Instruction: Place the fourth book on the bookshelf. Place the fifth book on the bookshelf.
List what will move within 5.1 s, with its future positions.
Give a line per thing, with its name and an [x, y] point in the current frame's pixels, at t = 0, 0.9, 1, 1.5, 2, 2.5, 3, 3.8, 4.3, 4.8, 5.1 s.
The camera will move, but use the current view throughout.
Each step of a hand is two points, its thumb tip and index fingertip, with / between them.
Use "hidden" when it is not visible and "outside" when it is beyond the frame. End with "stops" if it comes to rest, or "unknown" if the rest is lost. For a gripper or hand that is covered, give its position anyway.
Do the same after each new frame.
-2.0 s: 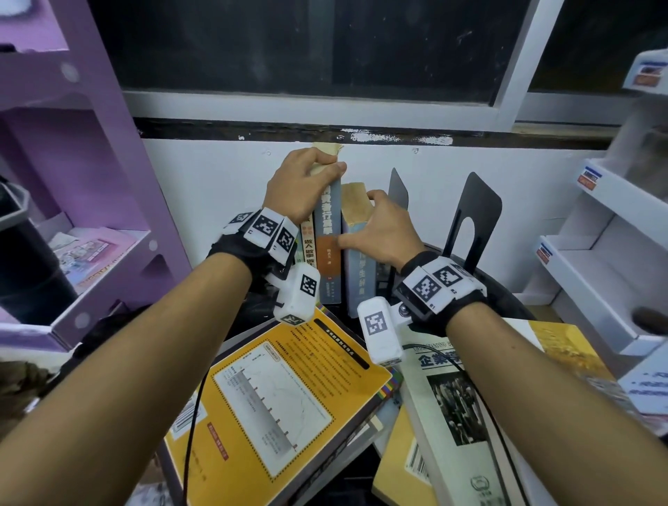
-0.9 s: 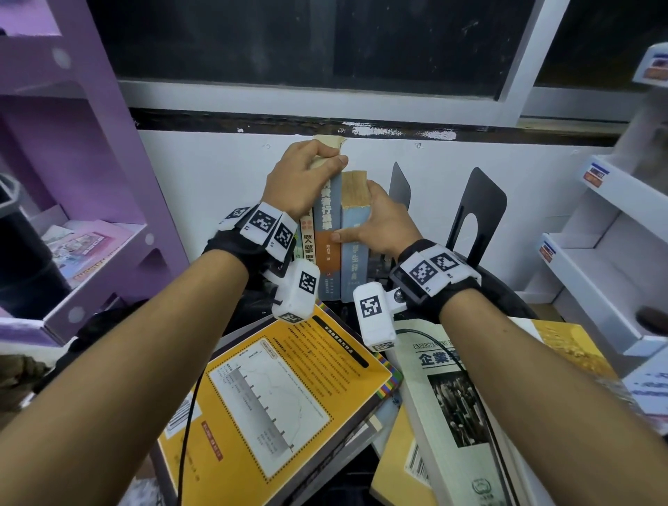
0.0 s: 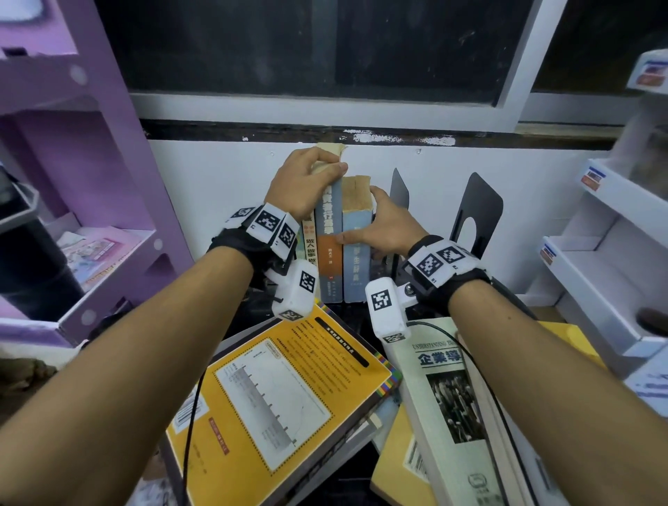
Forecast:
white and gold book with painting cover: [569, 344] [569, 344] [569, 344] [614, 471] [629, 486] [617, 448] [584, 362] [601, 373] [594, 390] [573, 373] [542, 290]
left hand: [343, 162]/[340, 162] [423, 240]/[417, 227] [451, 264]/[437, 244] [540, 356]/[454, 307] [517, 357]/[458, 300] [533, 346]/[469, 285] [502, 268]/[464, 190] [493, 248]/[462, 211] [469, 243]/[458, 218] [413, 202]/[409, 183] [381, 183]/[362, 162]
right hand: [335, 236]/[362, 192] [439, 289]/[449, 243] [471, 303]/[480, 264] [580, 373]/[598, 362] [563, 391]/[587, 396] [544, 364]/[564, 325] [529, 291]/[590, 237] [560, 266]/[600, 211] [539, 274]/[543, 213] [504, 232]/[520, 185] [498, 177]/[522, 141]

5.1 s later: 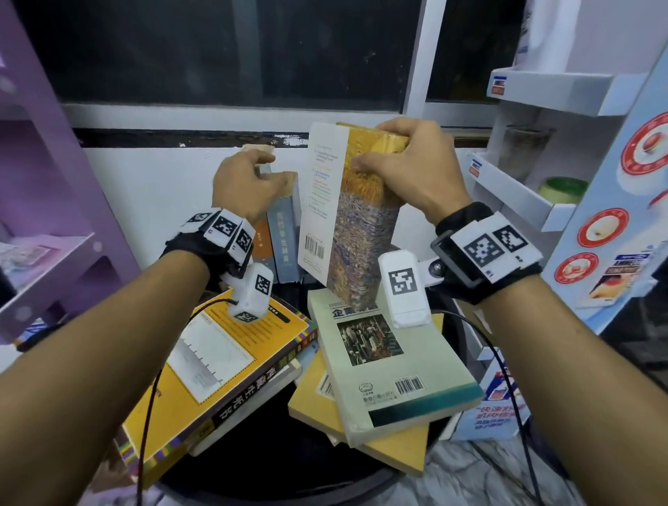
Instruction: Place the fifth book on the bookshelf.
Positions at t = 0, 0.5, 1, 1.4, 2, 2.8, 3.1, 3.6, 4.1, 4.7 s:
white and gold book with painting cover: [350, 212] [342, 163] [323, 154] [313, 160] [308, 184] [302, 208] [302, 211] stops
left hand: [286, 168]/[272, 154] [291, 188]/[265, 157] [289, 184]/[262, 160] [281, 183]/[255, 155] [282, 188]/[260, 156] [288, 189]/[265, 157] [288, 189]/[267, 156] [287, 190]/[265, 156] [278, 197]/[261, 156] [278, 198]/[262, 155]
right hand: [352, 153]/[373, 129] [346, 106]/[367, 87] [331, 100]/[349, 88] [316, 117]/[338, 101] [307, 149]/[329, 132] [288, 168]/[312, 165] [292, 166]/[314, 164] [288, 171]/[314, 165] [291, 230]/[310, 172] [291, 225]/[308, 174]

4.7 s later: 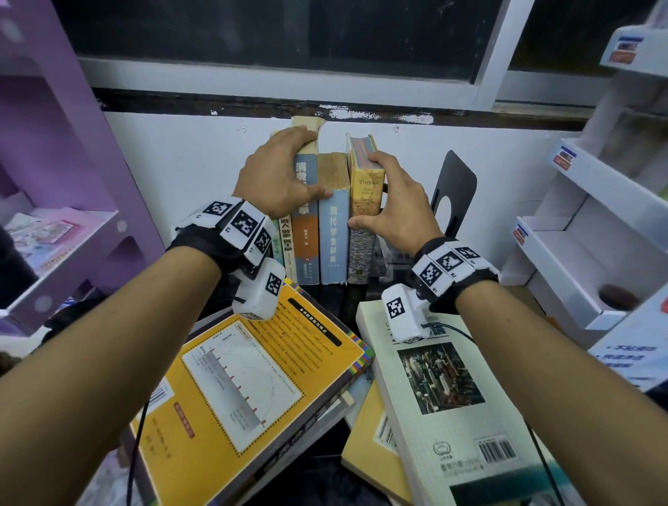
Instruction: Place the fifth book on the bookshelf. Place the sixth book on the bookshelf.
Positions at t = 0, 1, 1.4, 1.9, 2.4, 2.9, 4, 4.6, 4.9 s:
white and gold book with painting cover: [364, 212] [365, 230] stops
orange-yellow book with chart and dark spine: [248, 384] [248, 384] [253, 383] [253, 381] [249, 383] [233, 386] [277, 291] [271, 296] [268, 304]
left hand: [333, 190]/[315, 134] [308, 299]/[289, 266] [285, 342]/[261, 289] [283, 339]/[262, 290] [282, 340]/[262, 289] [277, 364]/[274, 309] [253, 188]/[247, 182] [234, 177]/[234, 168] [245, 178]/[251, 167]
right hand: [344, 223]/[369, 161] [303, 311]/[328, 269] [289, 360]/[323, 338] [291, 361]/[323, 332] [290, 361]/[322, 331] [280, 336]/[296, 288] [292, 215]/[310, 163] [278, 248]/[292, 167] [244, 259]/[281, 169]

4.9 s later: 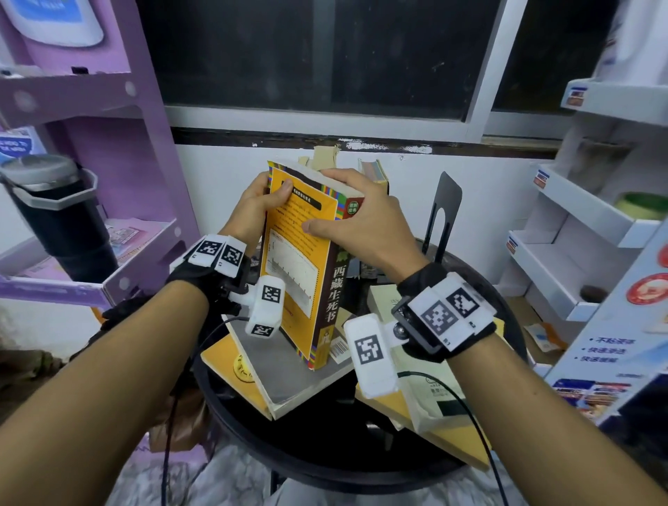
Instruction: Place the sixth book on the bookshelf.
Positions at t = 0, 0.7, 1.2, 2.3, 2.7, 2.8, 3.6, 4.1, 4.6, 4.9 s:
orange-yellow book with chart and dark spine: [307, 263] [326, 257] [384, 226] [442, 202] [419, 196] [416, 194] [396, 203] [393, 211] stops
left hand: [292, 181]/[294, 176] [312, 166]/[312, 166] [343, 119]/[358, 133] [391, 179]/[382, 163] [390, 181]/[380, 164] [392, 180]/[381, 165] [390, 209]/[380, 162] [389, 208]/[378, 163] [389, 208]/[378, 164] [396, 207]/[379, 165]
right hand: [298, 222]/[320, 171] [339, 205]/[352, 158] [401, 163]/[419, 119] [451, 149]/[467, 119] [426, 155]/[443, 131] [421, 159]/[436, 136] [391, 172]/[405, 153] [386, 165]/[395, 152] [381, 168]/[394, 152] [386, 176]/[396, 156]

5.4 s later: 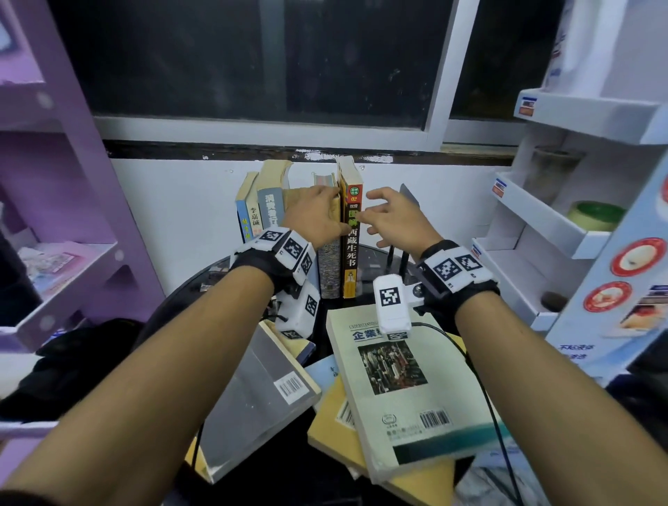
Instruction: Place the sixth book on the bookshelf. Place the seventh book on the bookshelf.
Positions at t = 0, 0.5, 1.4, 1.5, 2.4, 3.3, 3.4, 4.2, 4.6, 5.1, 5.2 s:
pale green book with city photo: [404, 381] [404, 381] [399, 373] [399, 372] [397, 354] [416, 302] [416, 305] [403, 313] [412, 313] [425, 276] [425, 270]
left hand: [351, 226]/[335, 186] [354, 253]/[337, 225] [370, 338]/[327, 306] [369, 341]/[328, 306] [368, 324]/[355, 267] [371, 236]/[350, 206] [370, 234]/[352, 208] [372, 230]/[365, 199] [360, 194]/[357, 170] [378, 183]/[358, 159] [381, 187]/[362, 164]
right hand: [356, 212]/[365, 195] [389, 276]/[403, 263] [418, 349]/[429, 348] [419, 356]/[430, 346] [426, 361]/[443, 323] [441, 266]/[490, 223] [446, 253]/[490, 211] [418, 258]/[432, 209] [422, 239]/[436, 202] [426, 205]/[439, 177] [424, 201]/[439, 173]

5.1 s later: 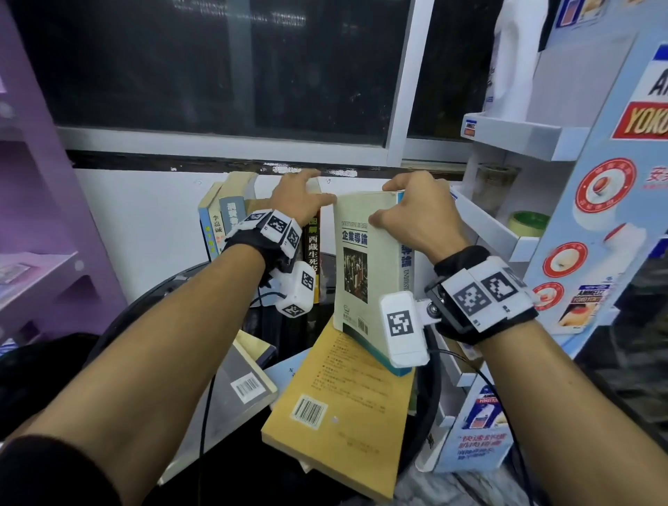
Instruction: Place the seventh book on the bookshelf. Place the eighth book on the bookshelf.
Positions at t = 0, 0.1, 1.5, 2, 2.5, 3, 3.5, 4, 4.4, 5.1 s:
pale green book with city photo: [372, 276] [372, 271] [326, 218] [325, 228] [326, 233] [323, 238] [321, 238] [323, 238] [322, 241] [319, 241]
left hand: [334, 193]/[316, 171] [337, 197]/[321, 176] [320, 207]/[315, 182] [319, 207]/[312, 181] [316, 222]/[312, 181] [313, 220]/[311, 181] [313, 219]/[311, 180] [317, 220]/[314, 182] [297, 230]/[298, 193] [210, 311]/[207, 290]
right hand: [370, 211]/[383, 187] [370, 208]/[384, 183] [318, 181]/[331, 164] [317, 189]/[326, 174] [320, 202]/[326, 183] [317, 239]/[323, 188] [315, 236]/[317, 190] [313, 229]/[328, 187] [316, 232]/[331, 194] [220, 314]/[241, 286]

